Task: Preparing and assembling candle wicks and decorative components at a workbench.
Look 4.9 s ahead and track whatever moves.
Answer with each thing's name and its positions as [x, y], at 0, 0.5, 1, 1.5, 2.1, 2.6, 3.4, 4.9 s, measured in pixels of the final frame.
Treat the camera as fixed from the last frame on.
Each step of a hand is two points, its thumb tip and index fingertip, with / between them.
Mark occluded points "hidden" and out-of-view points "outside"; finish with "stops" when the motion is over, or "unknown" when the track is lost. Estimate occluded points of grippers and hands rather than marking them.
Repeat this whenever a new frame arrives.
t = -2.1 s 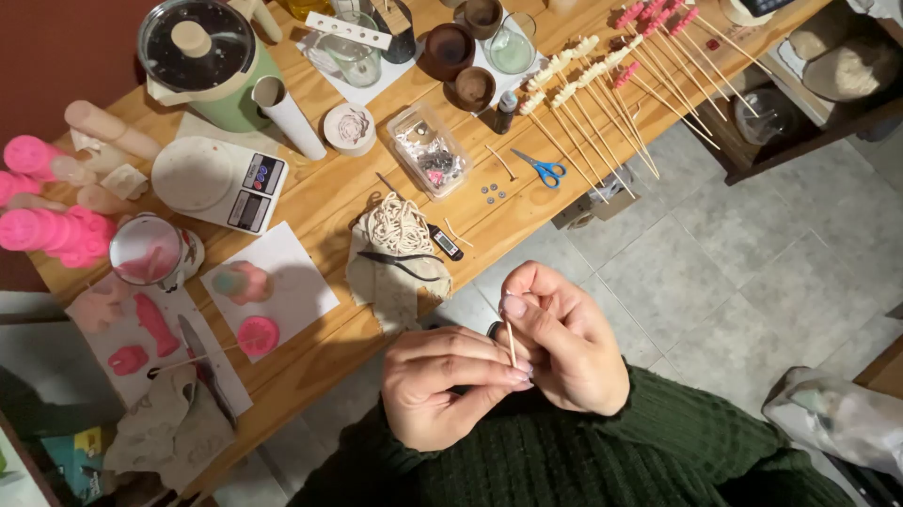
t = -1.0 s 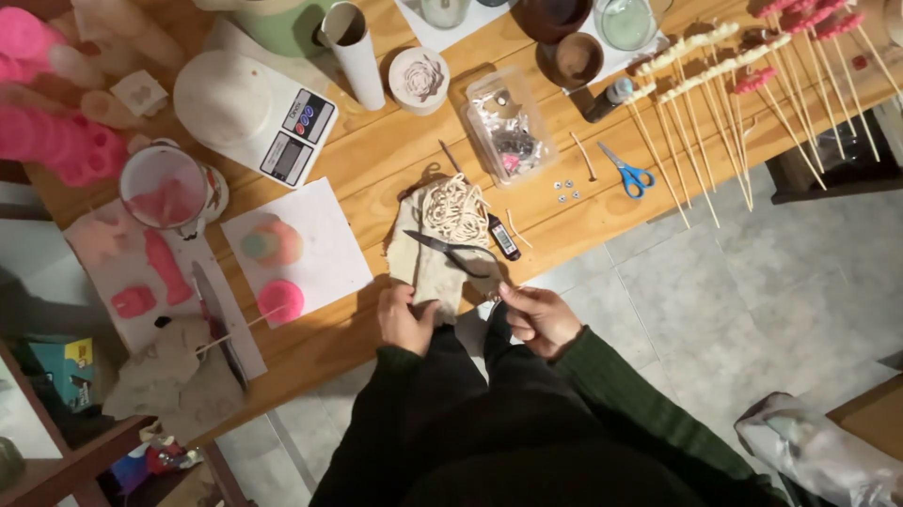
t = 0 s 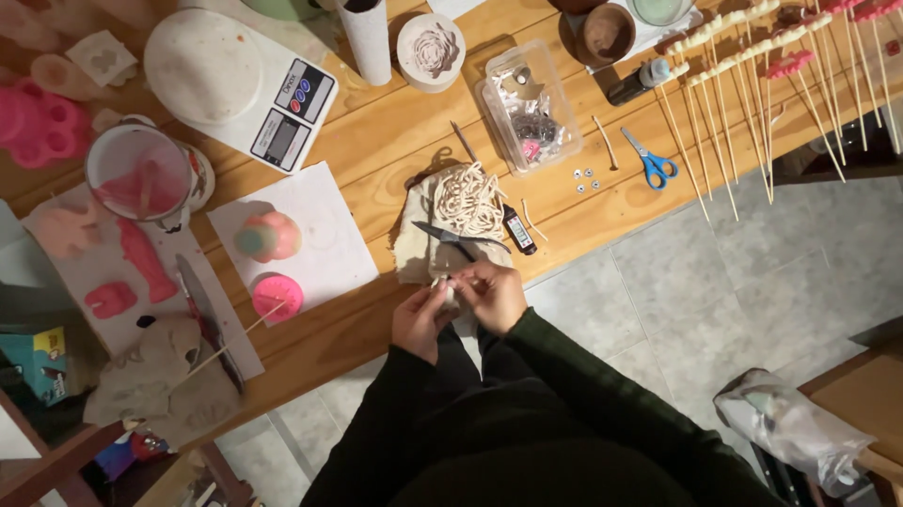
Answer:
short wick with metal tab: [460, 279] [467, 283] [453, 286] [463, 286] [480, 284] [477, 289] [435, 285] [528, 357]
stained beige cloth: [427, 261] [431, 263] [434, 263] [439, 264] [438, 265] [436, 265] [451, 276] [451, 276]
left hand: [446, 283]/[445, 288] [450, 282]/[447, 289] [446, 278]/[449, 284] [448, 282]/[448, 286] [464, 291]/[466, 296] [461, 291]/[453, 288] [452, 299]/[442, 287] [520, 393]/[524, 388]
right hand: [453, 284]/[457, 281] [452, 290]/[454, 283] [457, 308]/[480, 294] [469, 293]/[471, 287] [468, 285]/[472, 285] [465, 286]/[465, 288] [483, 282]/[477, 257] [533, 316]/[513, 321]

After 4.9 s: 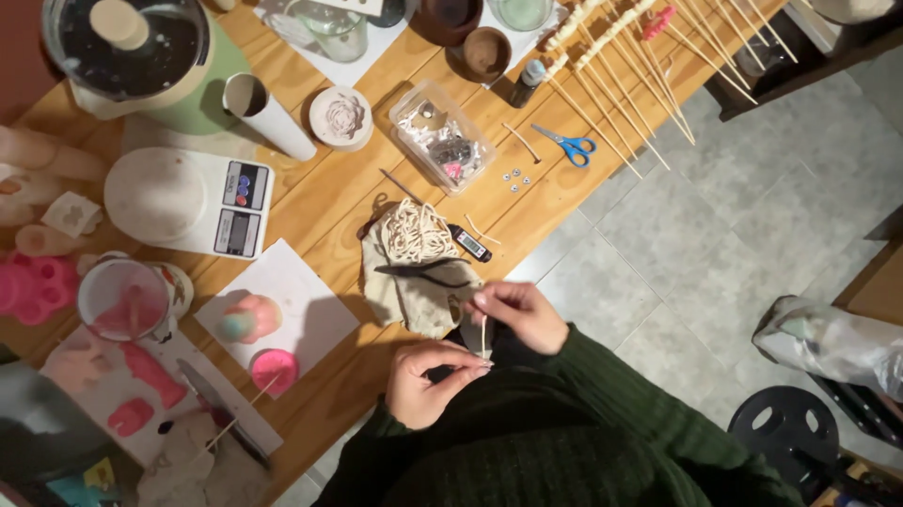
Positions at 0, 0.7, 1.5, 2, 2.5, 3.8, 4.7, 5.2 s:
short wick with metal tab: [484, 338] [426, 366] [541, 503] outside [631, 502] outside [614, 444] [578, 400]
black needle-nose pliers: [419, 272] [410, 266] [614, 375] [627, 431] [629, 434] [660, 444] [606, 298] [573, 291]
left hand: [481, 373]/[481, 366] [430, 404]/[424, 400] outside outside outside outside outside/[619, 483] [606, 441]/[598, 415]
right hand: [481, 300]/[467, 311] [420, 272]/[423, 263] [643, 432]/[605, 407] [691, 473]/[647, 438] [697, 485]/[652, 440] [696, 486]/[680, 444] [611, 400]/[603, 405] [574, 366]/[567, 374]

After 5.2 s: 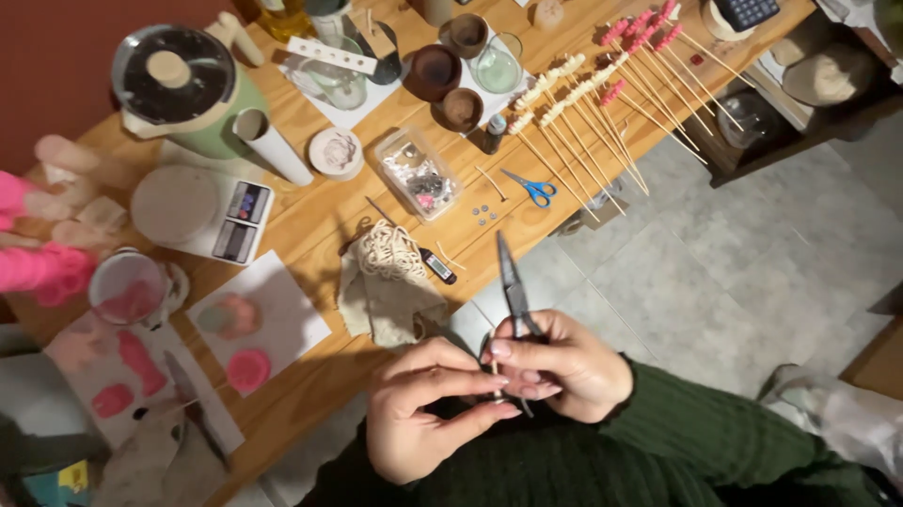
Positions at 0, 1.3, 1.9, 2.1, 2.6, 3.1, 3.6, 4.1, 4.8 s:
short wick with metal tab: [495, 377] [379, 344] [358, 361] [350, 369] [390, 400] [445, 421] [461, 418] [504, 399] [579, 398]
black needle-nose pliers: [515, 296] [523, 192] [519, 205] stops
thin metal needle: hidden [393, 295] [393, 295] [388, 302] [490, 326] [471, 400] [482, 402] [545, 416] [650, 432]
left hand: [511, 412]/[501, 382] [382, 361]/[378, 347] [368, 374]/[351, 367] [361, 377]/[354, 373] [398, 409]/[386, 400] [451, 432]/[442, 422] [455, 434]/[470, 413] [496, 412]/[504, 394] [564, 411]/[582, 397]
right hand: [501, 354]/[495, 361] [517, 200]/[525, 189] [419, 293]/[414, 292] [395, 302]/[404, 300] [473, 351]/[469, 342] [479, 407]/[479, 405] [503, 400]/[501, 394] [558, 410]/[554, 410] [661, 434]/[662, 431]

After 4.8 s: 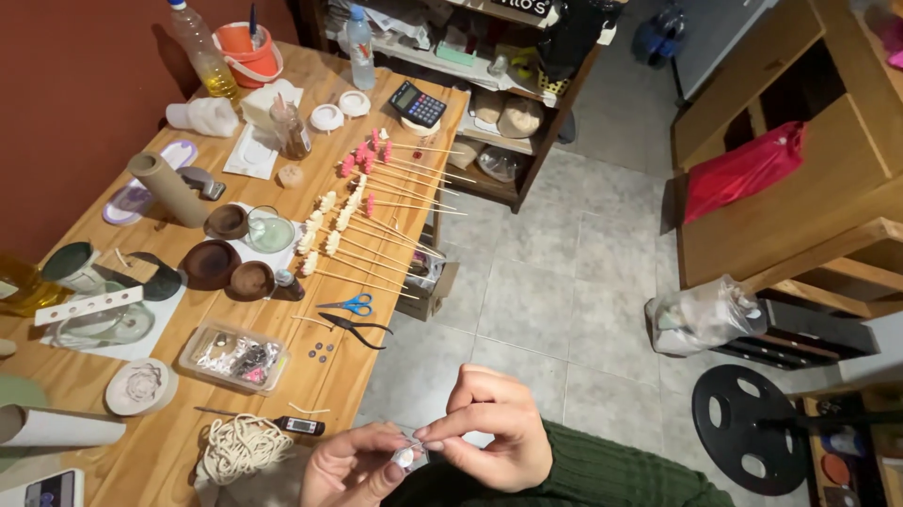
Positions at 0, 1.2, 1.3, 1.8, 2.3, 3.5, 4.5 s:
short wick with metal tab: [405, 455] [397, 453] [396, 453] [411, 442] [438, 440] [429, 435] [428, 435]
thin metal needle: [419, 445] [417, 453] [418, 453] [443, 432] [461, 432] [446, 431] [444, 431]
left hand: [402, 474]/[404, 453] [388, 474]/[393, 445] [387, 470]/[394, 446] [414, 463]/[405, 439] [446, 463]/[435, 437] [437, 458]/[417, 438] [433, 454]/[414, 429]
right hand: [434, 439]/[425, 437] [432, 446]/[430, 446] [431, 449]/[430, 443] [461, 436]/[454, 425] [484, 429]/[477, 421] [462, 433]/[457, 426] [458, 437]/[452, 427]

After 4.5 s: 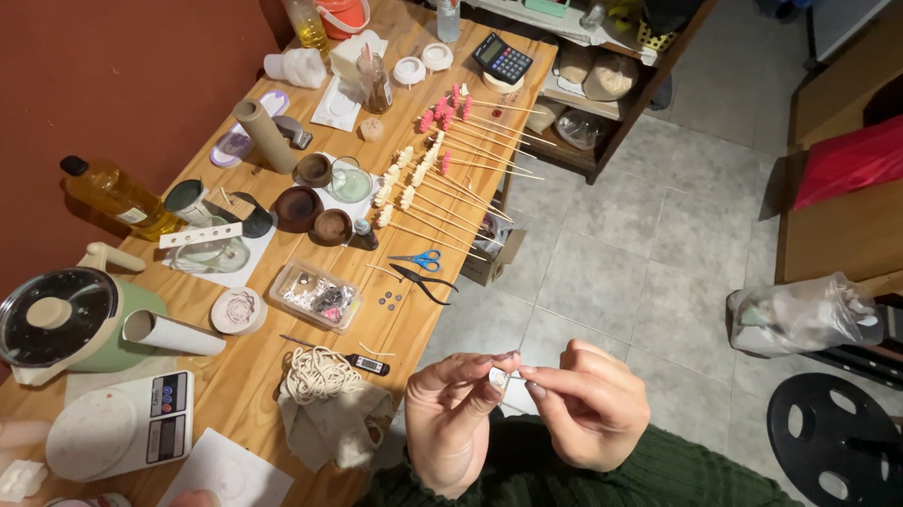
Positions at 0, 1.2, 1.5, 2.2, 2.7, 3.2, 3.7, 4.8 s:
short wick with metal tab: [498, 377] [407, 378] [321, 400] [327, 423] [329, 431] [331, 427] stops
thin metal needle: [516, 376] [438, 379] [374, 372] [345, 404] [369, 403] [348, 418] [337, 424] [338, 428]
left hand: [501, 396]/[486, 370] [409, 394]/[400, 378] [328, 412]/[316, 408] [332, 432]/[330, 422] [337, 437]/[328, 432] [333, 430]/[329, 425] [332, 430]/[329, 426] [340, 433]/[333, 429]
right hand: [528, 385]/[525, 373] [455, 377]/[447, 378] [385, 376]/[384, 374] [358, 418]/[341, 399] [379, 403]/[379, 401] [353, 420]/[358, 417] [341, 427]/[344, 424] [340, 432]/[342, 427]

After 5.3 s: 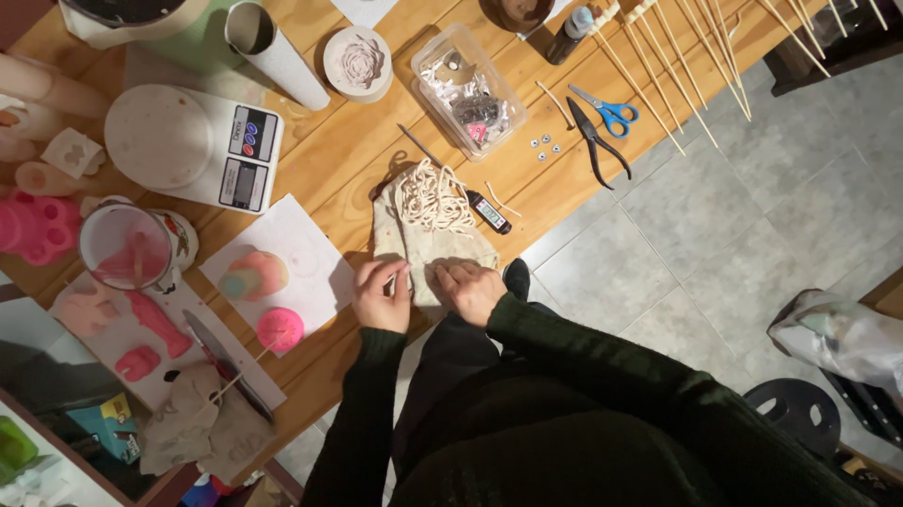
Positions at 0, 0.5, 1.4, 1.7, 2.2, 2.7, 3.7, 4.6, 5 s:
short wick with metal tab: [408, 265] [430, 278] [421, 285] [433, 290] [511, 269] [524, 218] [547, 121] stops
thin metal needle: [450, 266] [465, 266] [443, 252] [437, 246] [437, 246] [437, 246] [437, 246] hidden hidden
short bare wick piece: [501, 200] [501, 200] [501, 200] [501, 200] [501, 200] [501, 200] [507, 188] [551, 313] [542, 326]
left hand: [408, 268]/[404, 264] [433, 281]/[432, 276] [422, 292]/[419, 287] [433, 299]/[427, 292] [514, 282]/[518, 243] [475, 215]/[481, 207] [443, 292]/[436, 297] [541, 297]/[530, 289] [554, 318]/[540, 318]
right hand: [436, 279]/[434, 264] [464, 276]/[463, 283] [447, 256]/[451, 252] [453, 257]/[456, 250] [514, 285]/[517, 271] [557, 108]/[570, 91] [527, 200]/[537, 193] [578, 340]/[584, 326] [586, 338]/[570, 304]

